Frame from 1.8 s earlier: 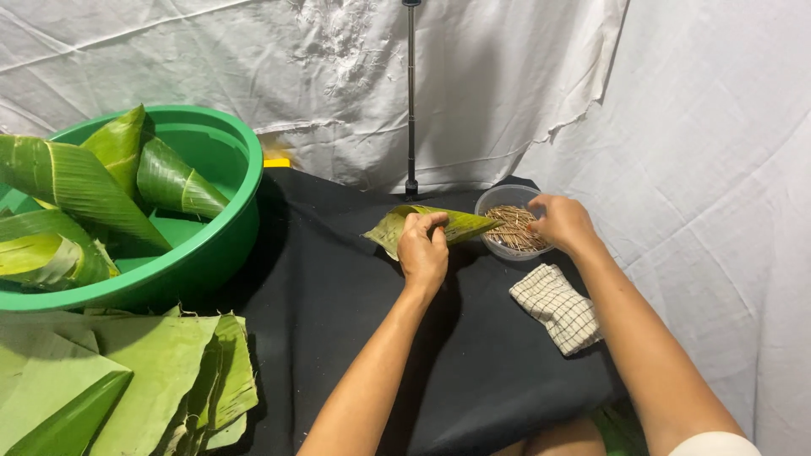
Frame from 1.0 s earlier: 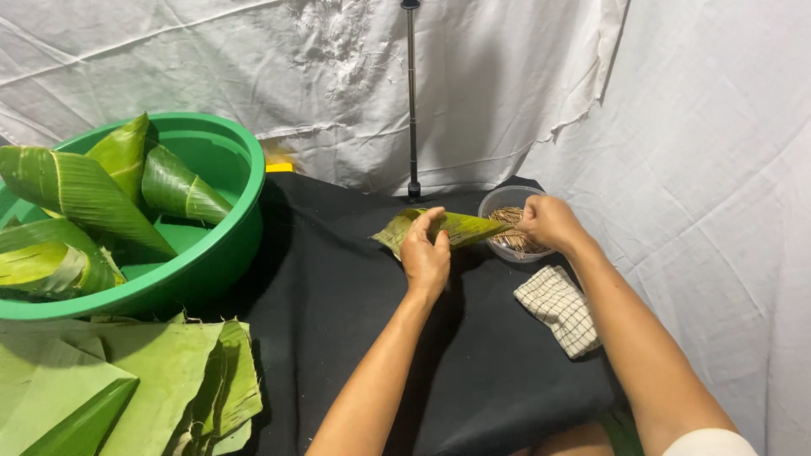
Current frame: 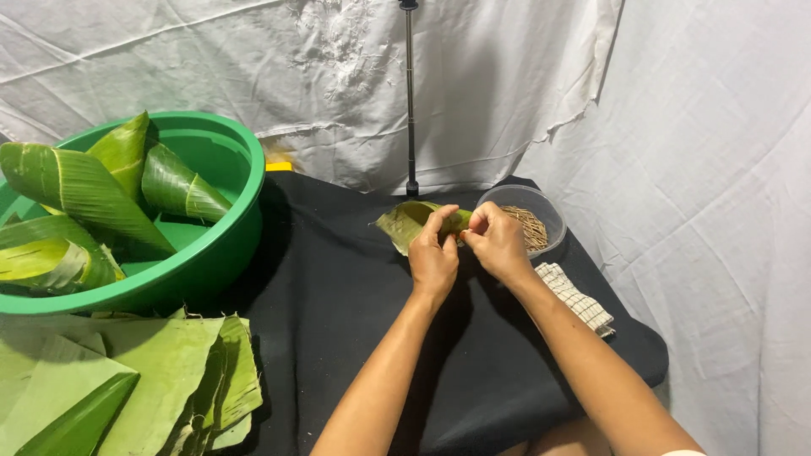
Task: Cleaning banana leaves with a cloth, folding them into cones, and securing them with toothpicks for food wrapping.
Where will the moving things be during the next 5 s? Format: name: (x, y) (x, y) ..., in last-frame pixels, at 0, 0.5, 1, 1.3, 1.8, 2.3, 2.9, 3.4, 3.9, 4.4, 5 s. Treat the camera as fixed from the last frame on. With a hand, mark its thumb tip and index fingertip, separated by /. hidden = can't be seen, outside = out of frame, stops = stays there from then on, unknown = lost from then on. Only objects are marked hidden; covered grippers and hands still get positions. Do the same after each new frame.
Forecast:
banana leaf cone: (433, 222) (446, 234) (436, 224) (446, 233) (443, 231) (447, 232) (456, 239) (456, 231) (400, 250) (358, 272) (374, 292)
left hand: (453, 238)/(457, 207) (443, 239)/(435, 211) (455, 241)/(459, 206) (446, 235)/(434, 208) (448, 236)/(435, 210) (447, 241)/(439, 215) (452, 243)/(454, 203) (426, 250)/(420, 203) (389, 273)/(380, 253) (373, 303)/(320, 259) (356, 316)/(353, 281)
right hand: (466, 233)/(470, 224) (468, 240)/(476, 227) (470, 239)/(475, 228) (468, 241)/(478, 234) (466, 237)/(479, 238) (465, 236)/(477, 234) (485, 265)/(472, 237) (496, 252)/(491, 225) (445, 291)/(439, 260) (381, 335)/(379, 303) (418, 276)/(412, 269)

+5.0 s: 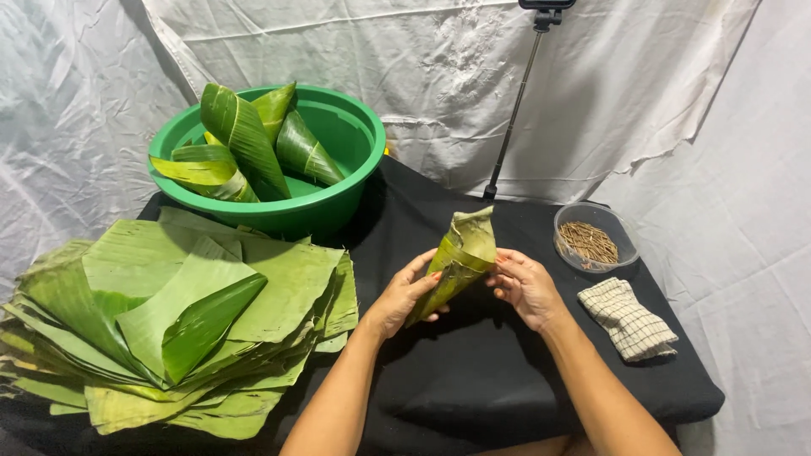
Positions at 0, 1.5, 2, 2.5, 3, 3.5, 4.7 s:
banana leaf cone: (456, 262) (478, 261) (486, 269) (482, 262) (477, 265) (473, 267) (470, 275)
left hand: (443, 274)/(441, 249) (444, 302)/(440, 267) (447, 297)/(447, 266) (442, 296)/(439, 259) (441, 289)/(437, 263) (432, 294)/(434, 264) (416, 250)/(404, 238)
right hand: (497, 259)/(489, 253) (506, 281)/(506, 274) (511, 281)/(514, 273) (539, 263)/(516, 273) (544, 264)/(515, 246) (522, 274)/(515, 247) (513, 269)/(510, 251)

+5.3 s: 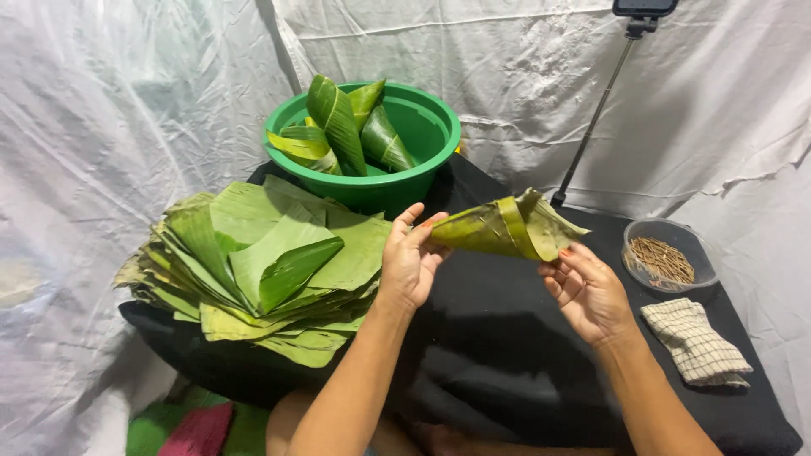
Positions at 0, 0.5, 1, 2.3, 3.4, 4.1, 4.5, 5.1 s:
banana leaf cone: (504, 229) (430, 195) (402, 136) (361, 155) hidden hidden hidden hidden
pair of banana leaf sheets: (285, 260) (285, 260) (285, 260) (285, 260) (292, 262) (269, 246) (261, 247) (282, 236)
left hand: (430, 225)/(421, 207) (355, 193)/(337, 184) (359, 122)/(363, 129) (349, 159)/(356, 154) (274, 262)/(263, 245) (213, 231)/(212, 221) (214, 252)/(192, 231) (232, 239)/(233, 216)
right hand: (560, 250)/(561, 248) (472, 207)/(470, 207) (408, 157)/(417, 140) (346, 168)/(363, 155) (343, 255)/(321, 264) (312, 243)/(321, 221) (309, 251)/(309, 237) (336, 238)/(335, 222)

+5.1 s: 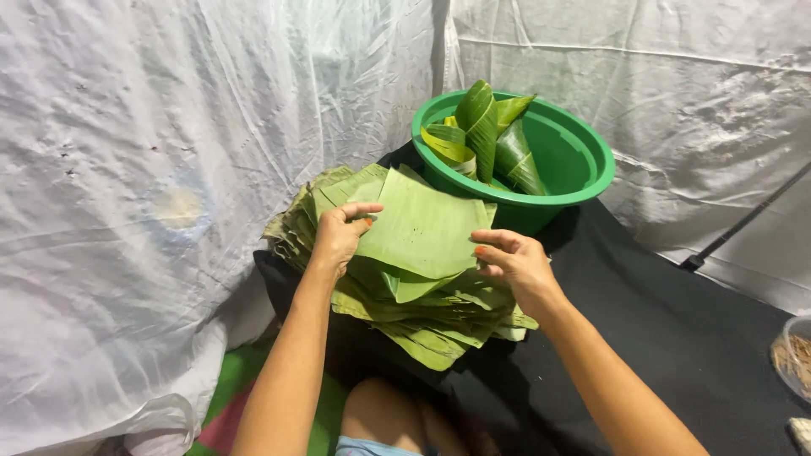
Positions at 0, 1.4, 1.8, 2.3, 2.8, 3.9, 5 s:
pair of banana leaf sheets: (424, 234) (688, 346) (676, 373) (682, 377) (672, 377) (675, 378) (652, 375)
white checkered cloth: (801, 433) (801, 433) (801, 433) (801, 433) (801, 433) outside (677, 348)
left hand: (370, 222)/(378, 201) (609, 327)/(620, 284) (586, 350)/(595, 343) (623, 344)/(611, 349) (600, 388)/(609, 338) (624, 392)/(627, 356) (604, 363)/(610, 353)
right hand: (476, 251)/(475, 233) (750, 382)/(764, 358) (743, 404)/(758, 381) (734, 413)/(735, 399) (719, 426)/(730, 399) outside (682, 376)/(665, 345)

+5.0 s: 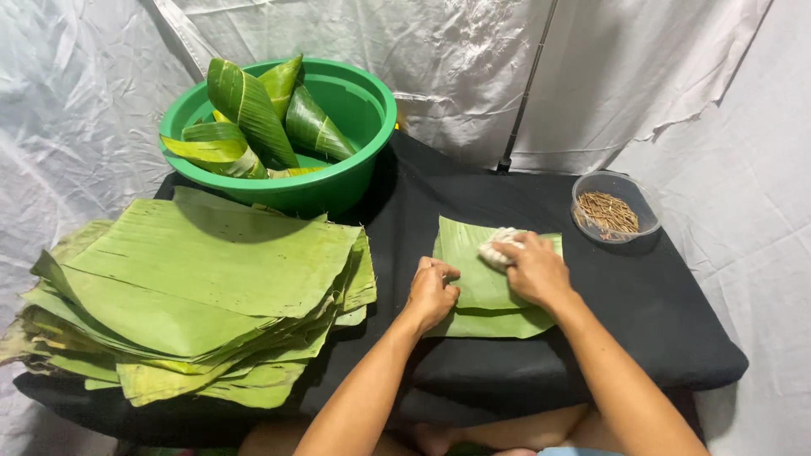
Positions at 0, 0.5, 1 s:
white checkered cloth: (502, 247) (458, 230) (476, 259)
right hand: (512, 269)/(492, 249) (469, 250)/(453, 234) (487, 284)/(471, 265)

